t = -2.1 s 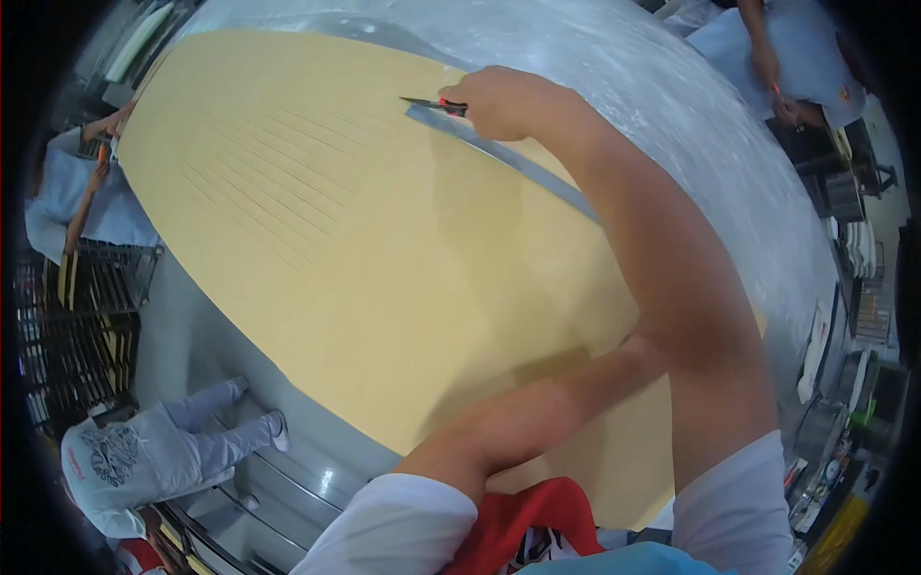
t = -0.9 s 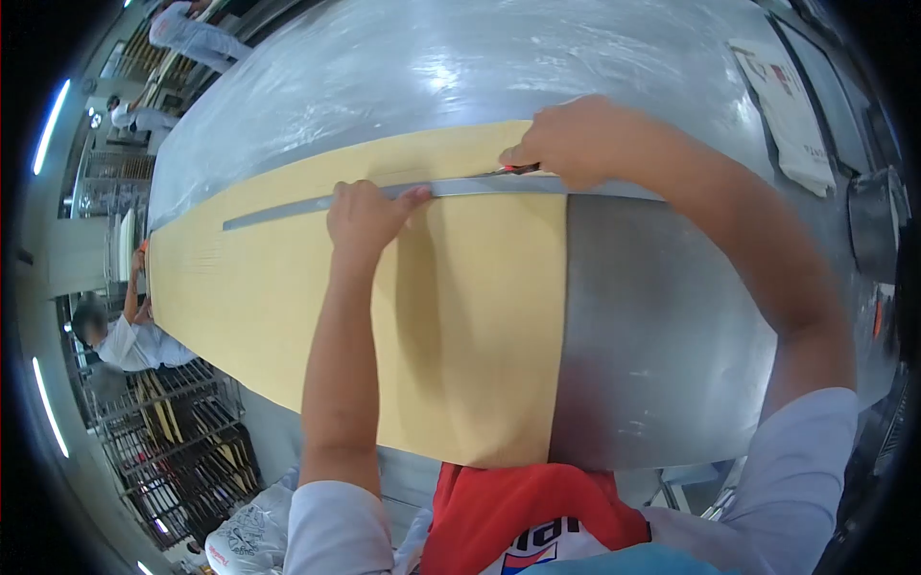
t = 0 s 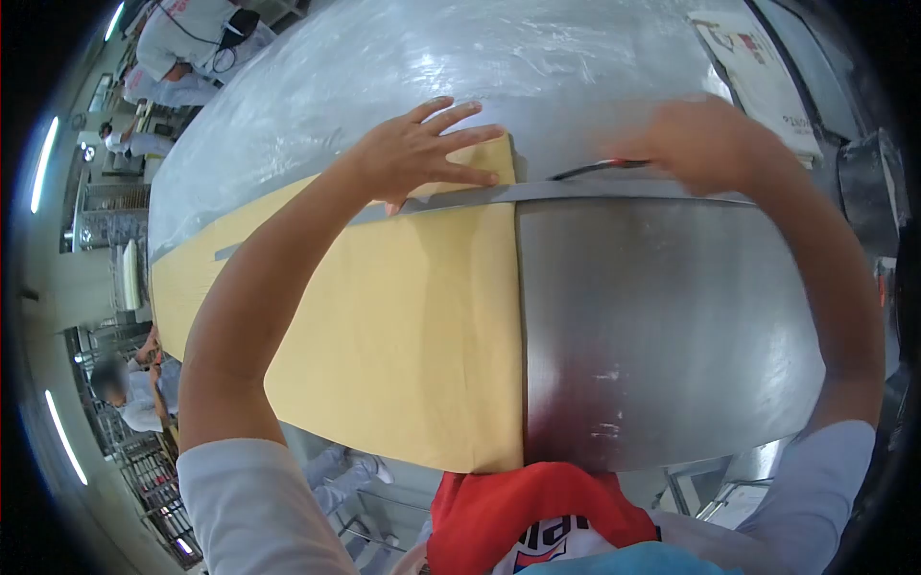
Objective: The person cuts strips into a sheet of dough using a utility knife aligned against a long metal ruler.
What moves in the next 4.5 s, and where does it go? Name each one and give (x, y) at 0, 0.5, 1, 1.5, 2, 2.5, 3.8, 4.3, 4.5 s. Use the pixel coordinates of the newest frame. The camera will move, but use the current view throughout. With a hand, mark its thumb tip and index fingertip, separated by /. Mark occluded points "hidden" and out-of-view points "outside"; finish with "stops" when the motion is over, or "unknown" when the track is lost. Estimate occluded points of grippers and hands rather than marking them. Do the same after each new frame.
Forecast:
utility knife with black and red handle: (613, 164) (561, 184) (612, 167) (617, 177) (596, 170) (553, 159) (322, 156) (224, 238) (226, 239)
long metal ruler: (458, 198) (438, 198) (407, 188) (429, 193) (461, 187) (454, 183) (466, 177) (467, 190) (467, 190)
left hand: (405, 211)/(489, 182) (333, 238)/(333, 216) (292, 239)/(285, 231) (290, 247)/(283, 239) (316, 244)/(308, 227) (347, 235)/(330, 210) (353, 246)/(335, 220) (327, 235)/(332, 209) (313, 232)/(320, 214)
right hand: (653, 161)/(610, 150) (583, 210)/(585, 182) (622, 189)/(619, 168) (629, 207)/(629, 181) (602, 190)/(610, 173) (582, 183)/(585, 159) (342, 164)/(335, 151) (233, 235)/(226, 230) (235, 235)/(227, 233)

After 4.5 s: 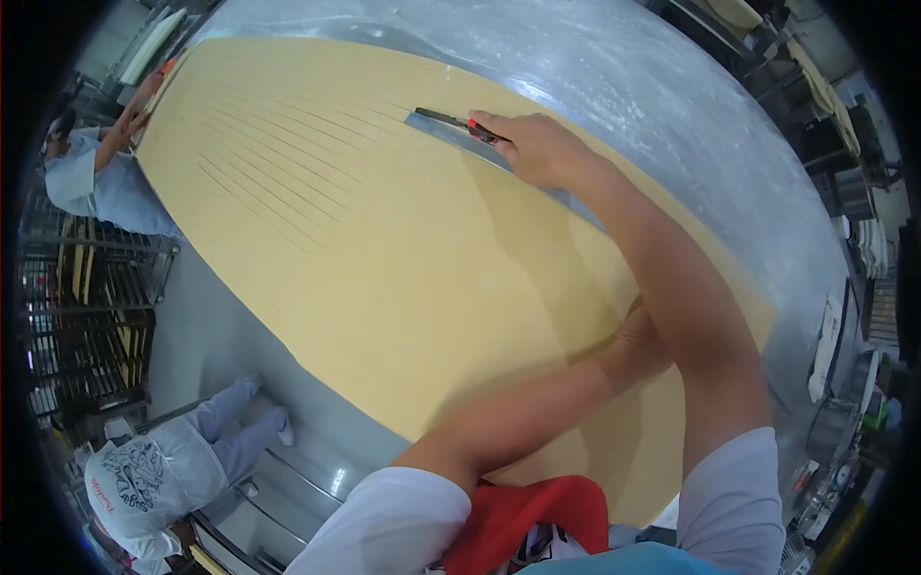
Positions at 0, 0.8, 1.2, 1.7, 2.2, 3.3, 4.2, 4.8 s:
utility knife with black and red handle: (471, 126) (582, 196) (729, 311) (779, 375) (780, 377) (777, 396) (774, 405) (765, 386)
long metal ruler: (593, 218) (593, 218) (593, 218) (593, 218) (593, 218) (711, 337) (707, 346) (717, 335)
left hand: (670, 293)/(684, 283) (686, 347)/(686, 305) (703, 341)/(699, 307) (719, 327)/(718, 283) (740, 342)/(760, 357) (662, 304)/(669, 291) (656, 315)/(660, 301) (701, 342)/(709, 319)
right hand: (503, 143)/(476, 120) (634, 216)/(586, 199) (751, 329)/(725, 304) (793, 385)/(780, 369) (790, 387)/(781, 374) (768, 411)/(778, 400) (765, 420)/(776, 407) (768, 401)/(777, 393)

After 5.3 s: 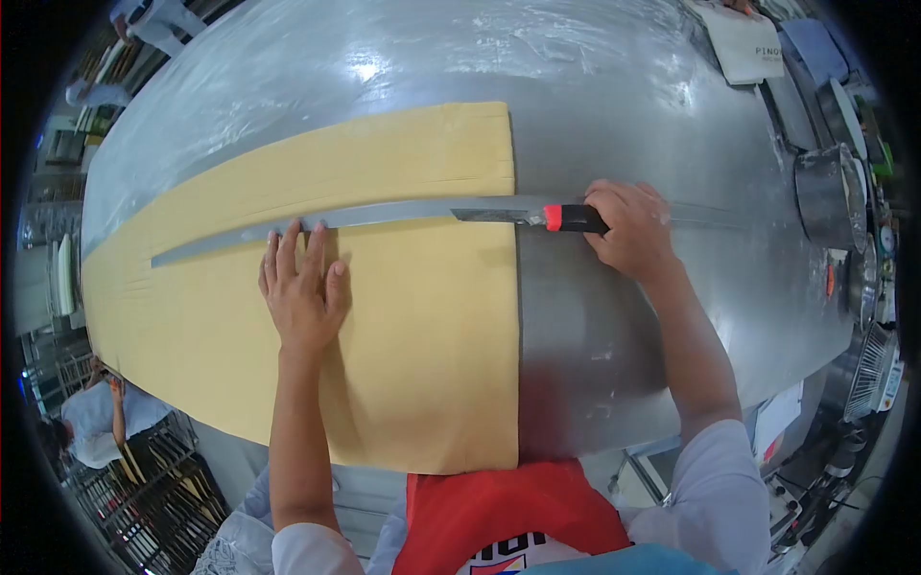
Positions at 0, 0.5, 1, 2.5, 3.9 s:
utility knife with black and red handle: (548, 217) (546, 215) (472, 117) (172, 250) (453, 194)
long metal ruler: (427, 208) (428, 211) (445, 201) (390, 205) (390, 205)
left hand: (334, 261)/(318, 227) (335, 260)/(318, 224) (334, 269)/(316, 237) (359, 270)/(354, 242) (354, 213)/(437, 176)
right hand: (586, 220)/(595, 209) (583, 214)/(591, 204) (488, 158)/(497, 138) (181, 237)/(178, 245) (522, 184)/(459, 190)

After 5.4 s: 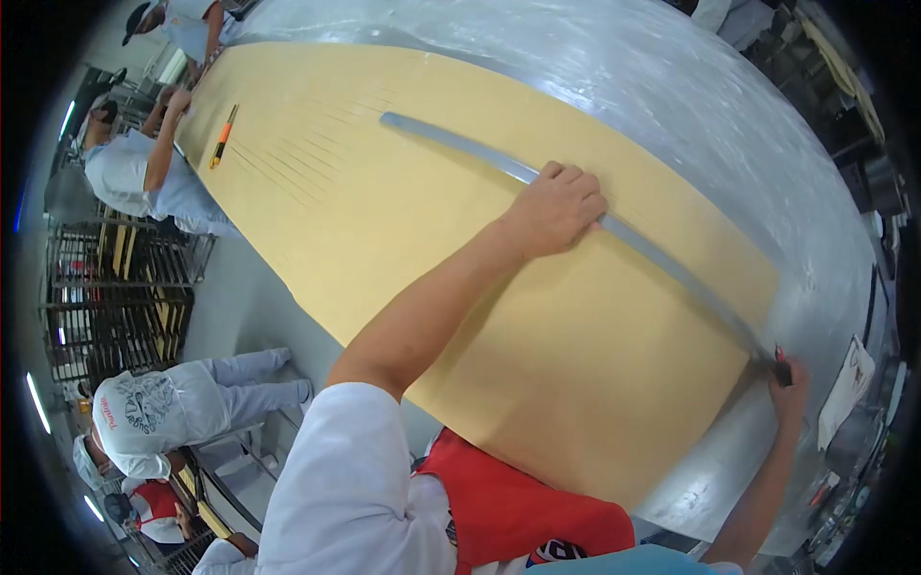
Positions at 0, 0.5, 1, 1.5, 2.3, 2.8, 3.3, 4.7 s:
utility knife with black and red handle: (780, 361) (777, 347) (775, 348) (759, 338) (751, 338) (774, 249) (459, 112) (479, 125)
long metal ruler: (666, 262) (663, 257) (662, 265) (643, 259) (639, 265) (653, 265) (633, 247) (633, 247)
left hand: (593, 225)/(597, 213) (583, 209)/(585, 195) (608, 227)/(619, 212) (658, 257)/(666, 228) (651, 267)/(659, 236) (647, 267)/(657, 241) (662, 265)/(671, 250) (668, 285)/(679, 258)
right hand: (775, 377)/(784, 364) (772, 367)/(781, 352) (773, 364)/(781, 352) (770, 353)/(778, 344) (767, 349)/(774, 340) (770, 282)/(773, 272) (486, 129)/(469, 106) (514, 128)/(485, 126)

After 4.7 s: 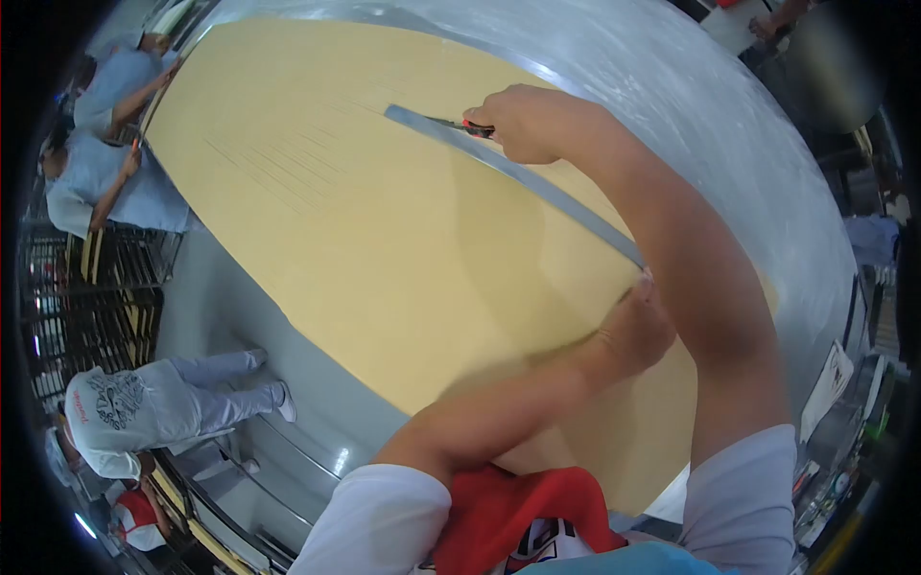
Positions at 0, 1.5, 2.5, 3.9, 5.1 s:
utility knife with black and red handle: (469, 126) (762, 365) (754, 394) (771, 387) (801, 418)
long metal ruler: (622, 243) (622, 243) (654, 283) (679, 296) (759, 367)
left hand: (665, 314)/(677, 285) (713, 325)/(741, 347) (619, 249)/(626, 235) (643, 282)/(648, 268) (771, 389)/(782, 368)
right hand: (511, 133)/(475, 127) (776, 381)/(765, 365) (753, 405)/(738, 422) (763, 398)/(774, 384) (805, 422)/(813, 415)

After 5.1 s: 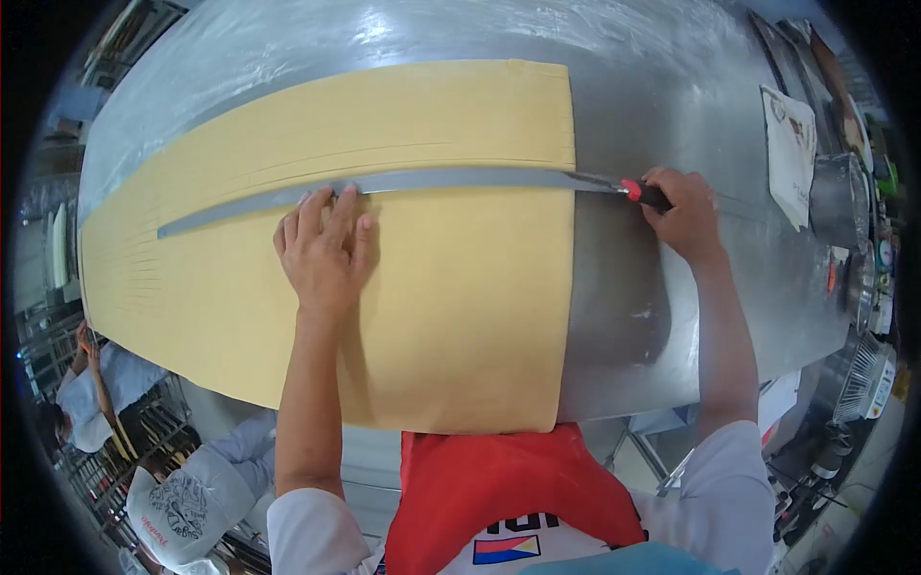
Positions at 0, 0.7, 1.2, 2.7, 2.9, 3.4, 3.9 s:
utility knife with black and red handle: (627, 188) (618, 180) (613, 176) (186, 215) (181, 216) (175, 223) (268, 194)
long metal ruler: (468, 175) (489, 148) (486, 148) (241, 216) stops
left hand: (367, 205)/(353, 176) (366, 190)/(360, 160) (366, 194)/(361, 162) (322, 205)/(340, 185) (301, 207)/(320, 186) (325, 211)/(353, 182) (370, 226)/(346, 202)
right hand: (645, 190)/(648, 171) (639, 176)/(642, 166) (636, 175)/(641, 166) (197, 210)/(188, 205) (194, 211)/(188, 205) (186, 208)/(189, 215) (303, 182)/(279, 190)

